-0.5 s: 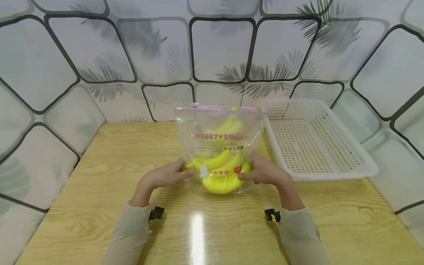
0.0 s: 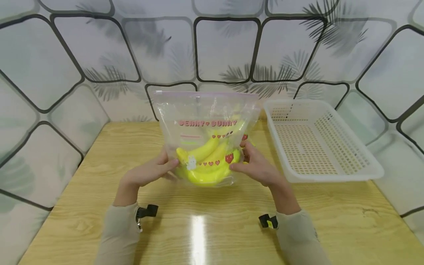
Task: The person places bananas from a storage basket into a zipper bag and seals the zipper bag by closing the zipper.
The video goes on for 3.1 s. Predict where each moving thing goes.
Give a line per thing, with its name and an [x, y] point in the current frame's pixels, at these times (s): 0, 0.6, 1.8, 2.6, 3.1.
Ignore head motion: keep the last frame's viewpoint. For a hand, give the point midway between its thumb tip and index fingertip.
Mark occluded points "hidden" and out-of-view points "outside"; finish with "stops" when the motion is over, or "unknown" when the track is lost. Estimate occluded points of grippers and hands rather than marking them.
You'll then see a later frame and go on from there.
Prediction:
clear zipper bag of bananas: [206, 141] [182, 136] [152, 135] [149, 140] [148, 142]
left hand: [181, 153] [156, 153] [125, 140] stops
right hand: [230, 156] [206, 148] [172, 150] [163, 151] [167, 144]

